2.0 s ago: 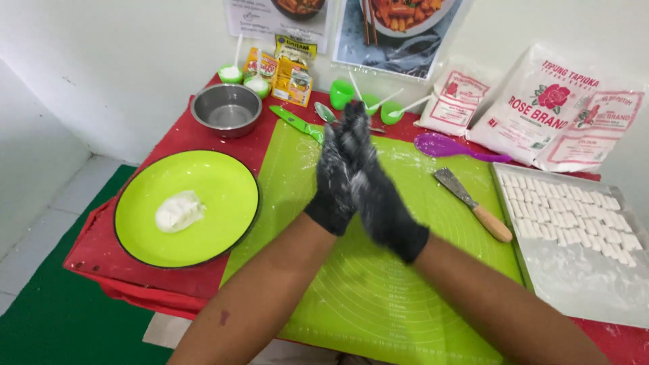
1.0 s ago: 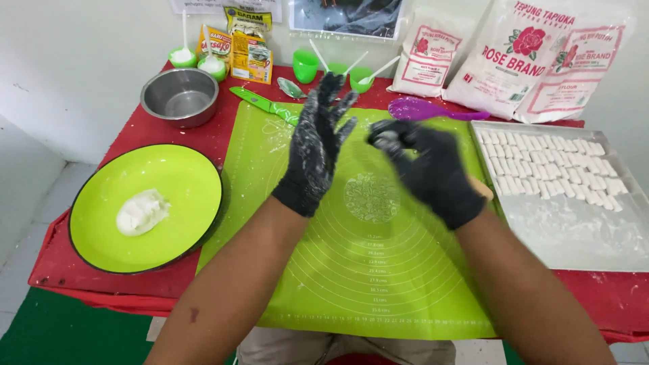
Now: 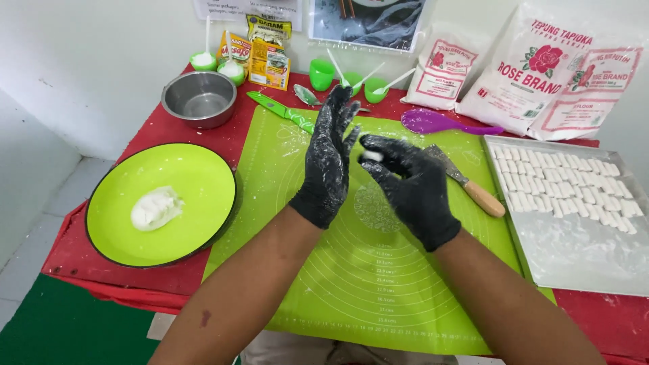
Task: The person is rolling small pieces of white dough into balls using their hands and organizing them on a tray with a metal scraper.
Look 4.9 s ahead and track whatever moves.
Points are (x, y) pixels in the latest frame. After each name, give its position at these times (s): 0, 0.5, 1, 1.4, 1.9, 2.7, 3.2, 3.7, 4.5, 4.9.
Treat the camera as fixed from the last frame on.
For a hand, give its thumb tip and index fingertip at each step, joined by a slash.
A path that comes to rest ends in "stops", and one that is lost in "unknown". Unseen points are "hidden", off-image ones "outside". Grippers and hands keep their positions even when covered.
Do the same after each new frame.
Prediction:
small piece of white dough: (372, 156) (375, 151) (377, 145) (404, 141) (388, 162) (368, 189) (372, 193) (385, 159) (388, 154) (388, 153)
left hand: (327, 109)/(339, 87) (400, 141)/(415, 120) (356, 106)/(361, 83) (395, 134)/(402, 125) (393, 160)/(395, 139) (330, 98)/(349, 86) (331, 97)/(349, 85) (379, 147)/(386, 128) (389, 156)/(387, 141) (392, 147)/(391, 129)
right hand: (362, 165)/(366, 141) (413, 110)/(437, 80) (371, 159)/(371, 130) (405, 140)/(398, 115) (381, 167)/(389, 145) (370, 192)/(358, 182) (377, 196)/(365, 171) (379, 172)/(382, 152) (385, 163)/(386, 144) (389, 159)/(390, 141)

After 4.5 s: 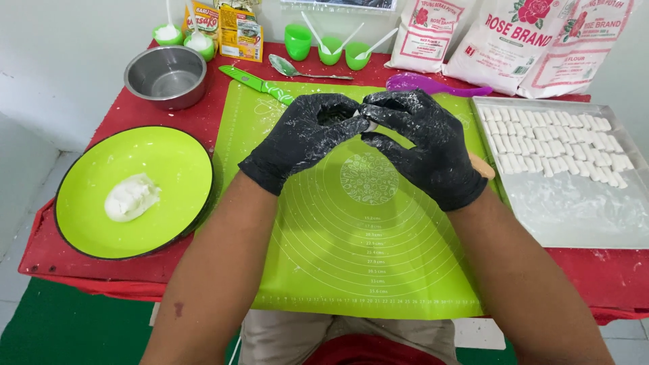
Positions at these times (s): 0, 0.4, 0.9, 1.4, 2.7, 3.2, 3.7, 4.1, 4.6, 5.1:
small piece of white dough: (369, 123) (369, 121) (371, 107) (370, 114) (384, 112) (362, 125) (342, 137) (327, 146) stops
left hand: (371, 124)/(368, 108) (372, 113)/(370, 94) (367, 116)/(364, 87) (365, 113)/(366, 91) (375, 105)/(377, 106) (379, 122)/(382, 102) (368, 107)/(393, 93) (276, 75)/(287, 47) (376, 112)/(380, 113) (273, 82)/(255, 34)
right hand: (365, 131)/(364, 110) (369, 126)/(369, 107) (375, 123)/(381, 101) (370, 128)/(375, 104) (370, 120)/(377, 95) (364, 127)/(366, 113) (408, 128)/(422, 101) (324, 155)/(315, 121) (335, 179)/(337, 117) (324, 159)/(315, 135)

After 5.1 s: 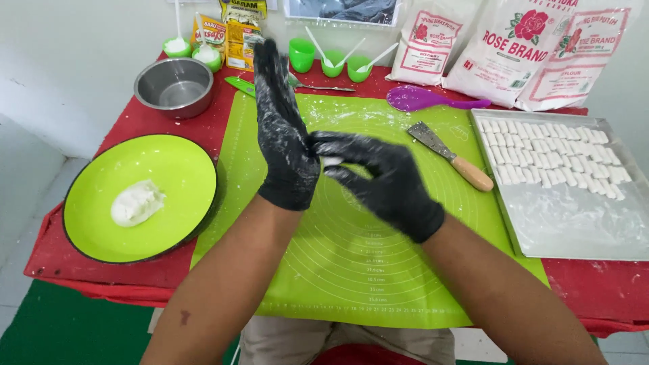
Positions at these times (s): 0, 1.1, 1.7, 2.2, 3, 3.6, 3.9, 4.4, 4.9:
small piece of white dough: (332, 160) hidden hidden hidden hidden hidden (366, 192) hidden hidden
left hand: (277, 96)/(261, 50) (343, 248)/(307, 191) (343, 248)/(289, 184) stops
right hand: (325, 171)/(317, 147) (365, 231)/(348, 191) (329, 202)/(318, 154) (314, 176)/(302, 129) (336, 209)/(320, 159) (309, 172)/(294, 123) (396, 255)/(372, 207) (320, 204)/(300, 159) (302, 183)/(285, 138)

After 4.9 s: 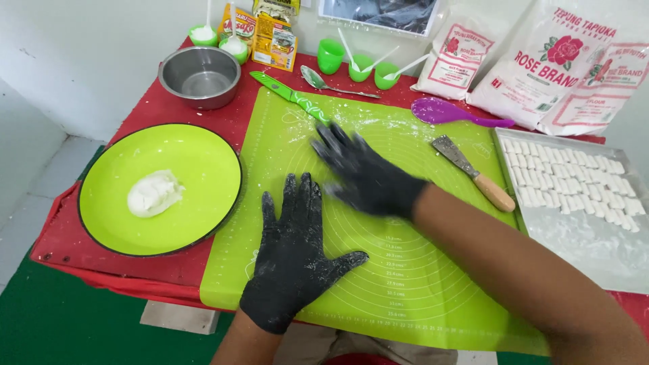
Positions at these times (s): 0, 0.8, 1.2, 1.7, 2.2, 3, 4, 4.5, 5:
small piece of white dough: hidden hidden (348, 175) (404, 217) hidden hidden (356, 180) (406, 220) (372, 202)
right hand: (325, 184)/(312, 138) (335, 202)/(322, 156) (308, 137)/(297, 91) (428, 288)/(414, 229) (319, 178)/(304, 132) (412, 283)/(394, 216) (296, 133)/(285, 86) (433, 291)/(414, 231) (333, 193)/(321, 142)

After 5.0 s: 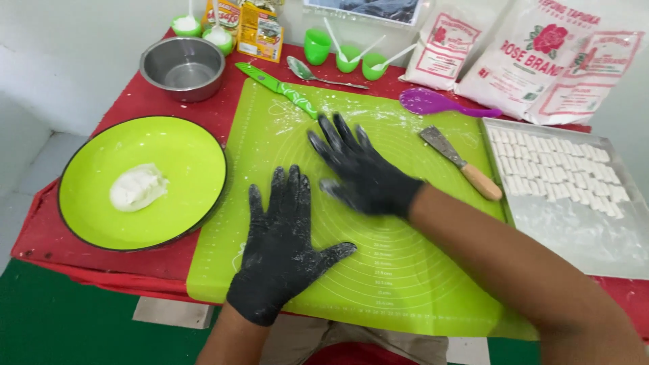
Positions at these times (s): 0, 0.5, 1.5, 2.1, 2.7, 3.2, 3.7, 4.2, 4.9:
small piece of white dough: (359, 192) (333, 178) (340, 186) (354, 202) (349, 181) (345, 165) (360, 199) (374, 213) (380, 212)
left hand: (351, 247)/(302, 179) (351, 245)/(301, 178) (351, 247)/(303, 179) (349, 246)/(292, 179) (348, 249)/(285, 179) stops
right hand: (321, 184)/(308, 133) (290, 144)/(278, 93) (287, 149)/(274, 103) (369, 251)/(350, 192) (345, 216)/(335, 163) (287, 104)/(271, 70) (379, 266)/(358, 203) (358, 225)/(345, 168) (308, 199)/(291, 147)

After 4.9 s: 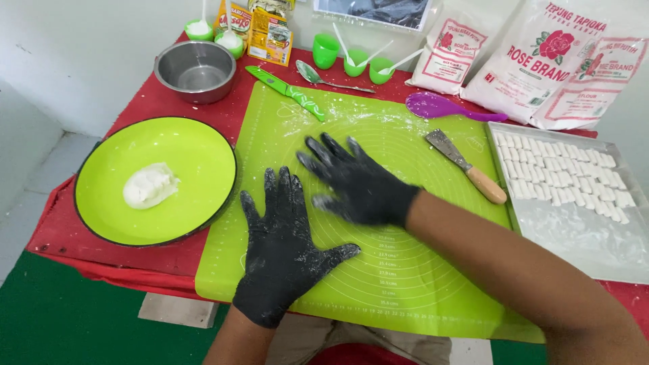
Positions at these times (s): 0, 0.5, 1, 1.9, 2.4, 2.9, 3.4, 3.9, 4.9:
small piece of white dough: (399, 217) (404, 216) (388, 201) (365, 180) stops
metal scraper with wooden handle: (467, 168) (467, 168) (467, 168) (467, 168) (467, 168) (466, 164) (470, 134) (445, 166) (375, 154)
left hand: (355, 248)/(293, 179) (353, 250)/(296, 180) (356, 249)/(299, 179) (356, 248)/(325, 187) stops
right hand: (314, 199)/(298, 147) (404, 287)/(385, 219) (290, 176)/(281, 127) (376, 182)/(361, 153) (394, 193)/(380, 161) (465, 184)/(463, 158) (474, 149)/(490, 121) (434, 162)/(437, 153) (361, 158)/(364, 148)

